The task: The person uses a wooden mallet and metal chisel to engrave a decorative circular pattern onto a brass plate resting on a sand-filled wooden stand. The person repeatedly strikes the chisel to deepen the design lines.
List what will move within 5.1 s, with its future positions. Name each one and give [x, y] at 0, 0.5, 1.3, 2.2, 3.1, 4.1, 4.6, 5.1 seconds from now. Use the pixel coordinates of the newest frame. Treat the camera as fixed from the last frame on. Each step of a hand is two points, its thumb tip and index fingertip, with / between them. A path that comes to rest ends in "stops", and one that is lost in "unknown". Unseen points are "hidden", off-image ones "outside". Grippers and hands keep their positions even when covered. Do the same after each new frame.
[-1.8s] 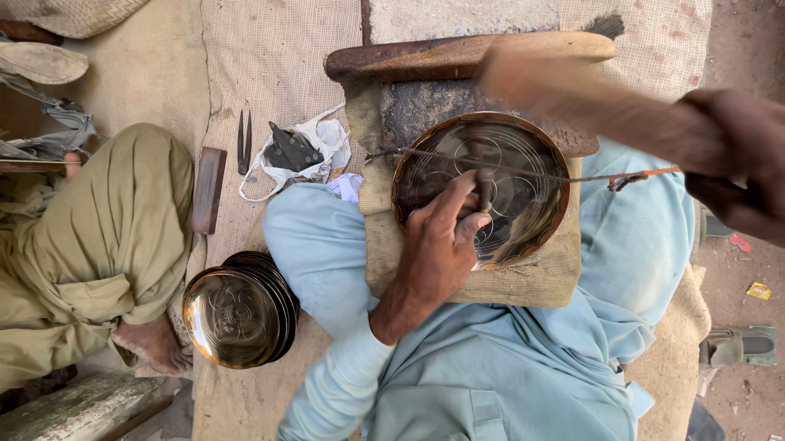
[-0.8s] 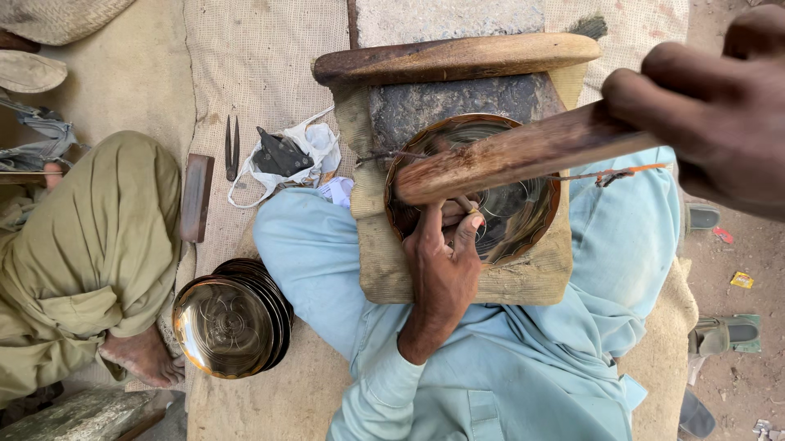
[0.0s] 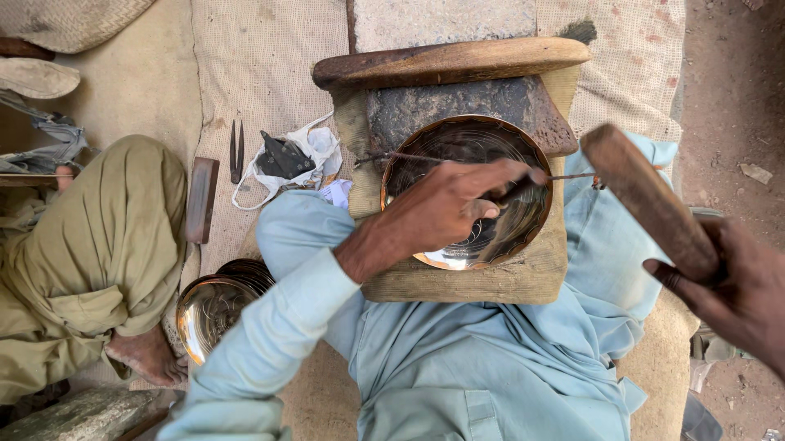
wooden mallet stick: [650, 202] [639, 258] [579, 150] [670, 155] [614, 243] [594, 116] [555, 132] [595, 107]
metal chisel: [515, 191] [541, 230] [472, 188] [508, 182] [523, 206] [469, 181] [458, 185] [469, 178]
left hand: [502, 209]/[544, 166] [493, 213]/[579, 219] [473, 207]/[469, 167] [480, 208]/[511, 163] [487, 207]/[551, 190] [461, 208]/[467, 158] [462, 207]/[454, 164] [459, 206]/[464, 162]
right hand: [655, 273]/[689, 242] [628, 296]/[667, 270] [679, 177]/[649, 126] [659, 234]/[693, 190] [605, 289]/[642, 253] [628, 177]/[638, 129] [589, 159]/[579, 107] [576, 158]/[555, 106]

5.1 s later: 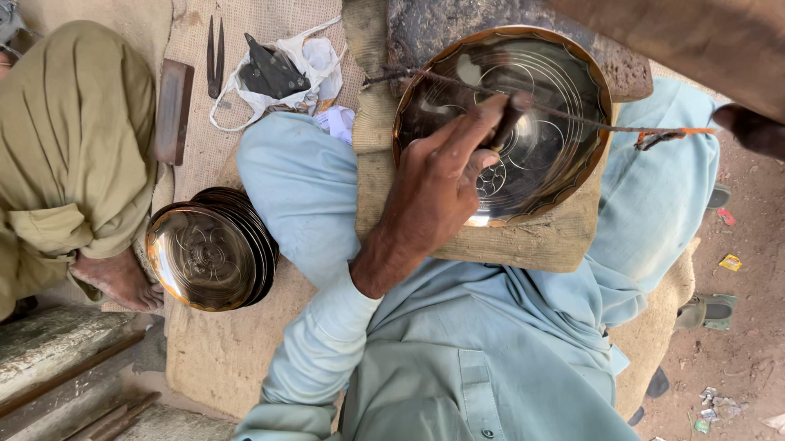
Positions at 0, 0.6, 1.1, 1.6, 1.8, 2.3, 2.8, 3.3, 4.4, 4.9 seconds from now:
wooden mallet stick: [687, 43] [583, 42] [571, 66] [585, 81] [569, 79] [532, 104] [668, 111] [652, 228] [502, 85] [643, 122]
metal chisel: [507, 123] [474, 129] [401, 150] [422, 141] [448, 163] [452, 166] [518, 152] [559, 192] [458, 163] [511, 144]
left hand: [486, 156]/[506, 100] [485, 156]/[473, 110] [431, 166]/[399, 130] [454, 161]/[420, 116] [474, 184]/[449, 146] [478, 184]/[447, 150] [502, 182]/[525, 125] [516, 200]/[595, 179] [491, 176]/[455, 150] [506, 171]/[508, 118]
right hand: [642, 110]/[633, 37] [675, 137]/[682, 64] [611, 180]/[640, 120] [587, 195]/[620, 142] [616, 176]/[645, 107] [653, 123]/[586, 57] [700, 212]/[701, 145] [629, 282]/[677, 250] [673, 143]/[620, 66] [695, 180]/[705, 100]

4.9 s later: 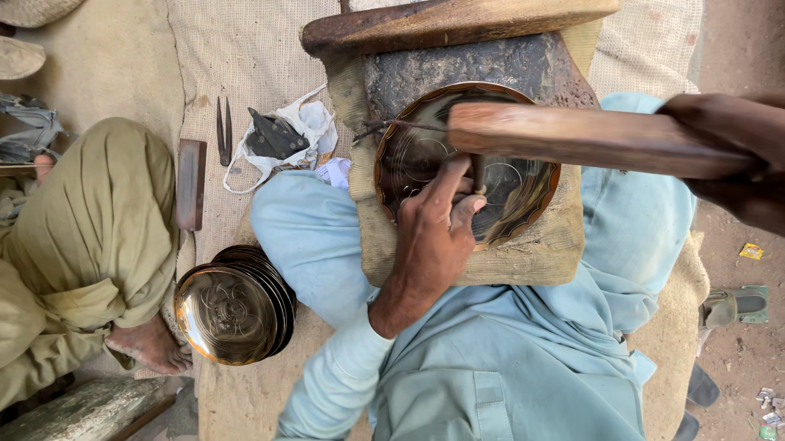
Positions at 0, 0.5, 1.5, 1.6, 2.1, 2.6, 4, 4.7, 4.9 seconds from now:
wooden mallet stick: [601, 138] [630, 233] [675, 212] [639, 198] [587, 133] [505, 111] [640, 226] [648, 124] [612, 136]
metal chisel: [478, 174] [539, 199] [534, 191] [526, 181] [438, 179] [445, 175] [547, 204] [499, 166] [476, 146]
left hand: [479, 199]/[471, 153] [498, 211]/[559, 180] [491, 203]/[546, 173] [494, 200]/[536, 165] [466, 189]/[437, 164] [472, 192]/[441, 163] [499, 201]/[575, 180] [486, 195]/[507, 144] [484, 179]/[480, 128]
right hand: [660, 185]/[651, 113] [620, 285]/[667, 246] [634, 274]/[670, 242] [641, 259]/[676, 216] [652, 176]/[646, 117] [624, 143]/[585, 66] [628, 275]/[676, 250] [648, 194]/[675, 186] [640, 186]/[669, 176]

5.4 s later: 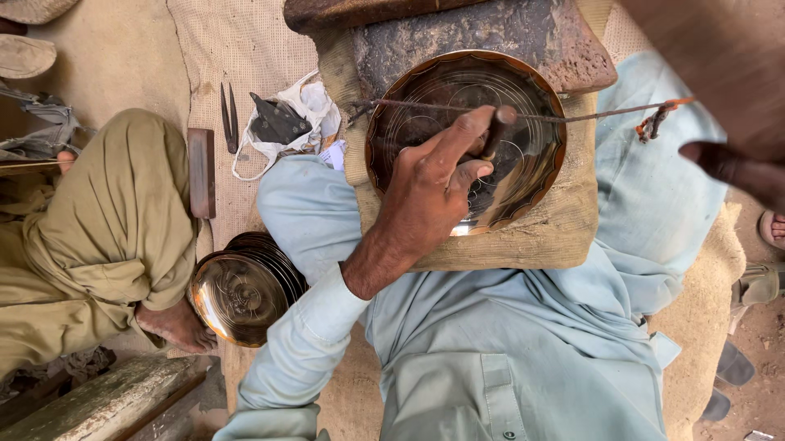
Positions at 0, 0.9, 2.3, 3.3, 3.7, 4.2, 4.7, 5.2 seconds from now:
wooden mallet stick: [718, 61] [645, 211] [513, 105] [609, 152] [567, 59] [481, 115] [463, 138] [496, 116]
metal chisel: [494, 135] [542, 182] [398, 134] [498, 178] [450, 168] [417, 190] [427, 189] [429, 181]
left hand: [485, 169]/[490, 114] [489, 169]/[575, 159] [434, 161]/[403, 119] [473, 197]/[514, 148] [457, 201]/[449, 144] [448, 205]/[415, 182] [451, 199]/[413, 169] [451, 194]/[415, 162]
right hand: [681, 140]/[720, 116] [643, 253]/[661, 234] [558, 201]/[570, 155] [654, 202]/[668, 146] [659, 137]/[639, 69] [622, 123]/[553, 51] [587, 131]/[523, 71] [622, 103]/[554, 47]

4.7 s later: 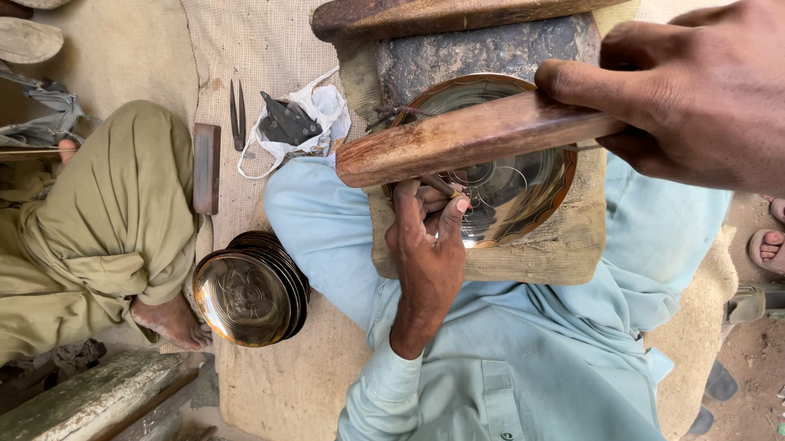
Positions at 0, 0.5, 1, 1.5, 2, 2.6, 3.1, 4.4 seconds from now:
wooden mallet stick: [481, 137] [514, 117] [565, 121] [653, 195] [666, 270] [661, 131] [619, 53] [514, 111]
metal chisel: [442, 186] [444, 179] [466, 175] [527, 181] [543, 233] [476, 161] [485, 154] [455, 172]
left hand: [465, 198]/[428, 165] [465, 193]/[430, 159] [476, 201]/[458, 155] [491, 203]/[536, 156] [492, 226]/[563, 217] [485, 187]/[479, 134] [489, 183]/[485, 128] [479, 191]/[444, 150]
right hand: [606, 137]/[547, 74] [642, 112]/[578, 51] [660, 157]/[629, 79] [641, 265]/[674, 234] [607, 296]/[638, 277] [680, 202]/[697, 137] [692, 152]/[678, 95] [666, 141]/[604, 63]

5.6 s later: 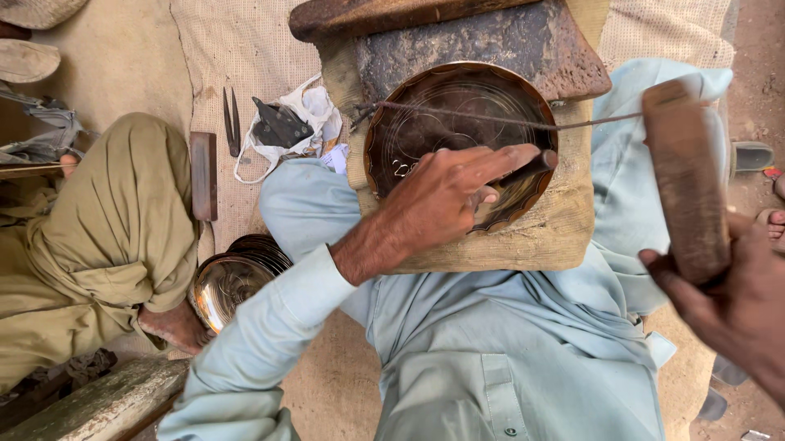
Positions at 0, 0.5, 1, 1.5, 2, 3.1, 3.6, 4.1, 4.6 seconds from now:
wooden mallet stick: [684, 181] [637, 262] [651, 93] [526, 69] [459, 108] [492, 74] [627, 170] [632, 182] [597, 130]
metal chisel: [527, 170] [541, 225] [471, 155] [448, 167] [434, 183] [448, 163] [498, 177] [503, 171] [482, 169]
left hand: [491, 195]/[535, 147] [490, 217]/[560, 208] [475, 191]/[473, 134] [471, 195]/[446, 151] [463, 196]/[433, 173] [475, 187]/[445, 148] [498, 196]/[523, 145] [485, 194]/[514, 137] [474, 194]/[484, 136]
right hand: [642, 265]/[685, 232] [625, 292]/[656, 278] [684, 146]/[689, 111] [643, 69]/[588, 6] [607, 103]/[552, 60] [662, 106]/[609, 55] [681, 217]/[676, 188] [659, 235]/[669, 213] [685, 163]/[666, 112]

